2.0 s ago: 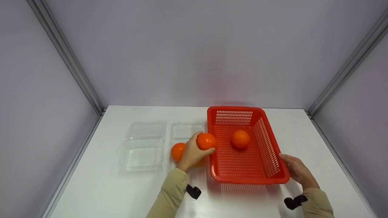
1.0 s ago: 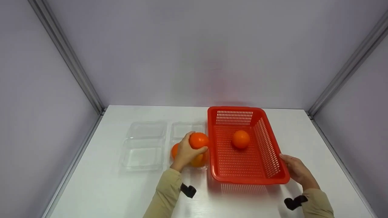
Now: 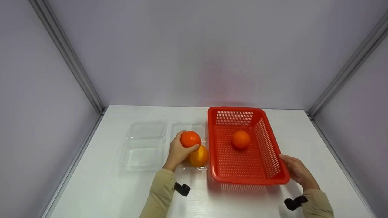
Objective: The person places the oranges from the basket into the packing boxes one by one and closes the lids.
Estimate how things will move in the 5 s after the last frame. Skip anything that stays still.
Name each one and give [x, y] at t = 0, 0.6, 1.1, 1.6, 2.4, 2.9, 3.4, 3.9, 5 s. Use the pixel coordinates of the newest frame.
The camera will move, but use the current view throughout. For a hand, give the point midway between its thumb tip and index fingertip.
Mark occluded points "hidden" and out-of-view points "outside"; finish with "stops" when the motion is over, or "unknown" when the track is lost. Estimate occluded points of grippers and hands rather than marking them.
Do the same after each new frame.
orange: [190, 140] [185, 140] [181, 140] [175, 140] [168, 141] [164, 141] [160, 142] [157, 145] [152, 148]
left hand: [193, 136] [187, 136] [183, 136] [176, 136] [169, 137] [166, 138] [163, 139] [159, 141] [153, 144]

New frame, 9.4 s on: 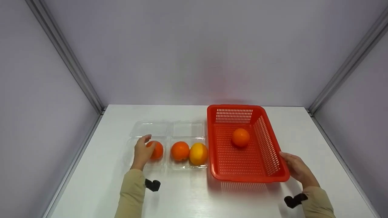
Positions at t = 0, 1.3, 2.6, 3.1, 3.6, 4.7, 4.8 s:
left hand: [154, 137] [167, 135] [177, 134] [183, 135] [185, 134] [202, 129] [203, 129]

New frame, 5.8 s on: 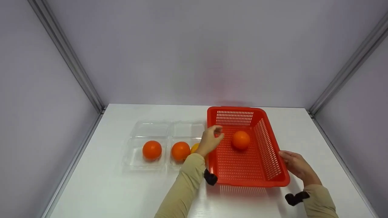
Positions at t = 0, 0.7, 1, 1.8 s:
left hand: [223, 130] [230, 136] [234, 137] [238, 137]

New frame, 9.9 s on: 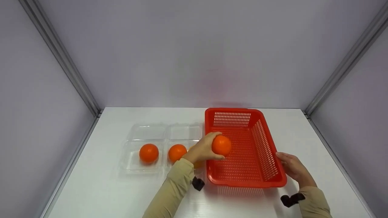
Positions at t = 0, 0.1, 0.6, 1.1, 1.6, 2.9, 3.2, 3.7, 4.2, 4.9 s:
orange: [221, 145] [220, 146] [217, 146] [212, 145] [208, 146] [198, 146] [196, 147] [193, 147] [191, 148] [186, 150]
left hand: [224, 143] [223, 144] [221, 144] [216, 143] [211, 143] [201, 144] [199, 144] [196, 144] [194, 145] [190, 146]

